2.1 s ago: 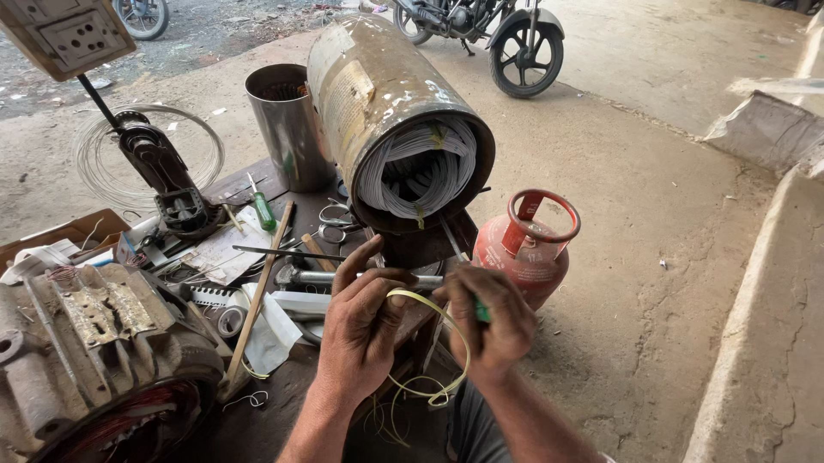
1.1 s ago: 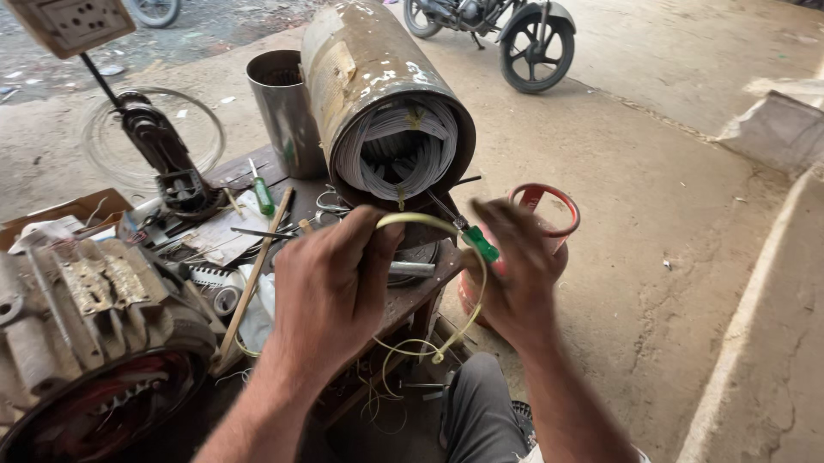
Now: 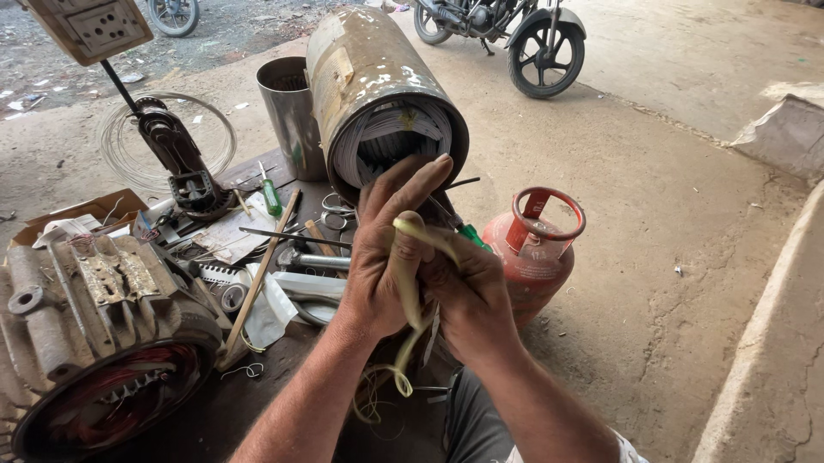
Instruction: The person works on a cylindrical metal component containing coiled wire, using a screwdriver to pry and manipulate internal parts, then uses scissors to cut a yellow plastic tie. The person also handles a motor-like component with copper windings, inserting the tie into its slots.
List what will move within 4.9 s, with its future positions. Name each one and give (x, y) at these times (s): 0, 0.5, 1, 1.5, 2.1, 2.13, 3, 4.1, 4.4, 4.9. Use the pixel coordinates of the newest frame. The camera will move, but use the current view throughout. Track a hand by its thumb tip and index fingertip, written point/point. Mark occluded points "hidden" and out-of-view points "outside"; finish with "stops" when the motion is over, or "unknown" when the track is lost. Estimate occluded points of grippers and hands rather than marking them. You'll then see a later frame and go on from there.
yellow plastic tie strip: (418, 238) (475, 241) (439, 274) (432, 254) (421, 264) (418, 264) (438, 174) (421, 187) (420, 169) (414, 217)
left hand: (413, 222)/(441, 168) (403, 252)/(408, 196) (414, 244)/(420, 229) (418, 264)/(422, 232) (381, 238)/(398, 240) (380, 235)/(397, 236) (468, 278)/(483, 251) (479, 277)/(483, 259) (479, 277)/(485, 251) (376, 232)/(356, 199)
right hand: (424, 262)/(404, 232) (445, 252)/(445, 239) (419, 268)/(434, 248) (448, 270)/(441, 253) (439, 281)/(440, 274) (438, 283)/(441, 276) (445, 175)/(451, 175) (423, 191)/(433, 190) (426, 178)/(438, 176) (436, 232)/(439, 224)

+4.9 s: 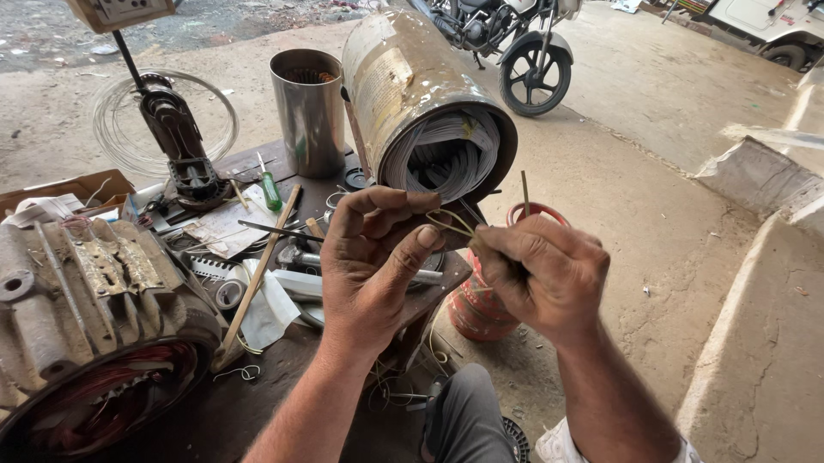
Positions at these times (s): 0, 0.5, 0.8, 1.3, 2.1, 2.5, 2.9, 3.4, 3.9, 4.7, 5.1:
yellow plastic tie strip: (457, 226) (461, 248) (462, 216) (456, 175) (440, 173) (447, 174) (454, 176) (463, 178) (473, 165) (464, 231) (410, 269)
green-handled screwdriver with bent tip: hidden hidden hidden hidden hidden hidden (510, 272) (437, 298) (424, 313) (439, 215) (329, 381)
left hand: (425, 239)/(404, 204) (430, 238)/(400, 203) (437, 244)/(410, 213) (503, 295)/(521, 262) (519, 294)/(533, 260) (512, 246)/(516, 239) (532, 264)/(541, 254) (456, 236)/(464, 256) (465, 290)/(459, 291) (468, 188)/(454, 167) (365, 333)/(371, 329)
right hand: (479, 242)/(484, 235) (469, 257)/(467, 243) (473, 232)/(479, 227) (456, 185)/(469, 179) (451, 174)/(464, 178) (466, 174)/(469, 180) (459, 182)/(456, 169) (459, 194)/(454, 171) (494, 173)/(488, 166) (462, 217)/(472, 203) (445, 331)/(440, 336)

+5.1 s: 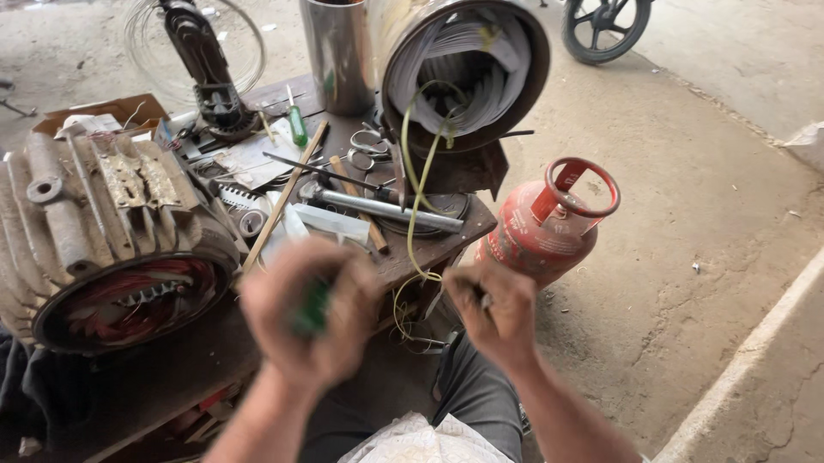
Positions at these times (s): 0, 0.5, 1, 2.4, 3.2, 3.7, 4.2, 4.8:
yellow plastic tie strip: (417, 206) (432, 157) stops
green-handled screwdriver with bent tip: (313, 302) (482, 269) (517, 211) (521, 215) (499, 209) (509, 220) (504, 213) (503, 224)
left hand: (352, 259)/(362, 257) (506, 339)/(469, 236) (484, 251)/(474, 207) (473, 237)/(477, 194) (486, 222)/(478, 184) (466, 230)/(475, 189) (485, 217)/(477, 180) (473, 234)/(472, 189)
right hand: (452, 276)/(448, 281) (503, 257)/(478, 239) (519, 214)/(518, 195) (526, 220)/(523, 199) (488, 200)/(494, 193) (503, 224)/(500, 207) (504, 215)/(511, 185) (494, 222)/(496, 202)

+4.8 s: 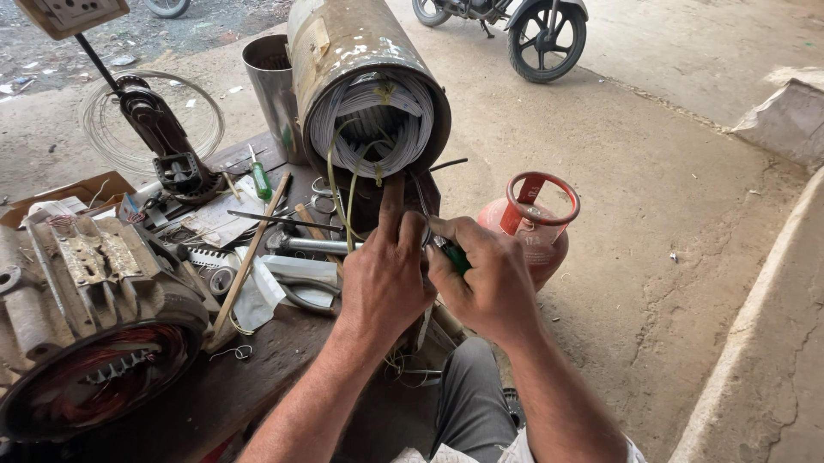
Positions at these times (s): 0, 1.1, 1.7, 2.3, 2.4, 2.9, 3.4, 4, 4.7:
yellow plastic tie strip: (352, 199) (349, 220) (409, 194) (412, 182) (413, 181) (441, 213) (429, 197) (414, 215) (402, 207)
green-handled screwdriver with bent tip: (445, 248) (369, 281) (370, 272) stops
left hand: (424, 262)/(414, 220) (344, 229)/(333, 209) (389, 190)/(394, 178) (394, 199)/(400, 178) (394, 203)/(401, 186) (399, 233)/(391, 198) (414, 216)/(416, 239) (494, 318)/(468, 326) (482, 306)/(456, 320)
right hand: (434, 248)/(435, 229) (373, 274)/(368, 250) (416, 209)/(421, 197) (416, 216)/(414, 191) (413, 215)/(412, 195) (493, 273)/(488, 269) (535, 270)/(524, 263) (509, 178)/(505, 178) (425, 173)/(406, 143)

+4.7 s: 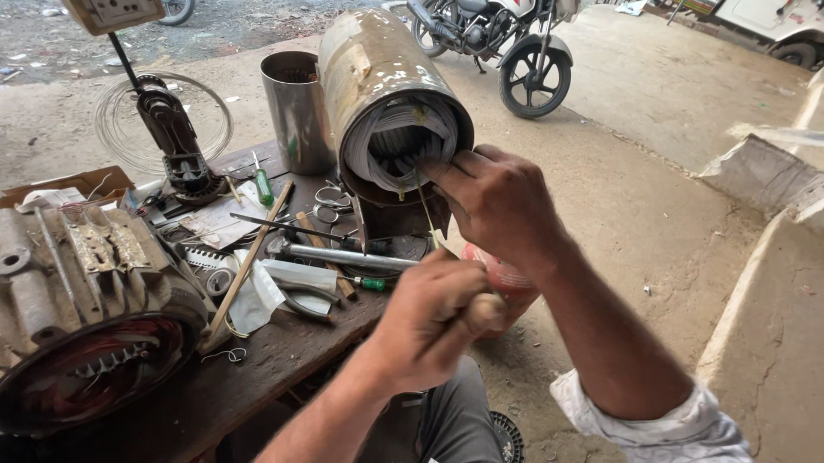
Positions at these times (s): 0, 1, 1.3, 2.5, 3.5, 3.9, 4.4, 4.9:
yellow plastic tie strip: (426, 212) (440, 202) (434, 206) (413, 232) (415, 267) (425, 256) (421, 260) (414, 222)
left hand: (500, 305)/(472, 319) (481, 275)/(484, 263) (489, 269)/(482, 268) (502, 413)/(462, 396) (409, 196)/(454, 129) (408, 198)/(470, 125) (399, 194)/(464, 126) (426, 237)/(413, 203)
right hand: (441, 186)/(426, 157) (440, 223)/(453, 205) (440, 199)/(451, 178) (409, 247)/(396, 254) (410, 250)/(389, 262) (423, 246)/(401, 255) (418, 247)/(397, 248) (415, 269)/(413, 257)

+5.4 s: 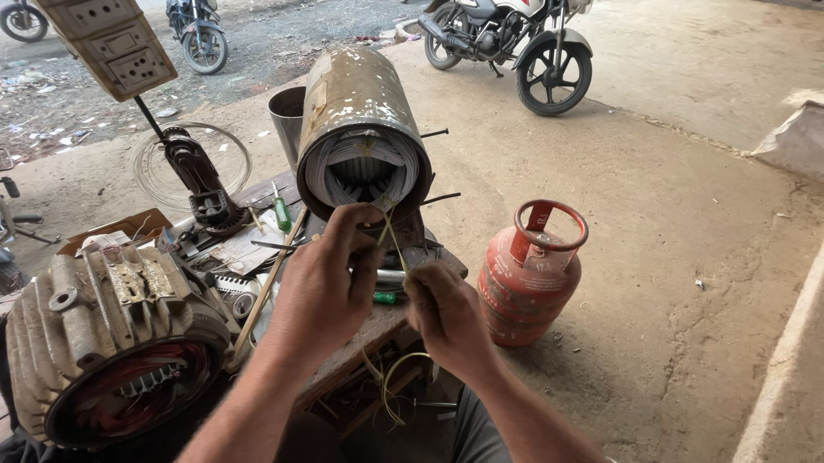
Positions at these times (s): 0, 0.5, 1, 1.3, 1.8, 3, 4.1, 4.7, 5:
yellow plastic tie strip: (394, 238) (397, 226) (388, 217) (403, 235) (411, 223) (417, 232) (412, 270) (398, 272) (387, 272)
left hand: (375, 248)/(372, 218) (413, 297)/(436, 244) (427, 297)/(431, 213) (380, 245)/(413, 177) (363, 213)/(383, 185) (390, 235)/(378, 225) (400, 279)/(411, 251) (390, 283)/(403, 273) (401, 266)/(407, 262)
right hand: (408, 283)/(407, 282) (422, 276)/(412, 243) (406, 267)/(408, 258) (411, 246)/(421, 240) (436, 239)/(443, 229) (475, 272)/(468, 288) (400, 377)/(418, 355) (408, 271)/(400, 245) (413, 263)/(408, 246)

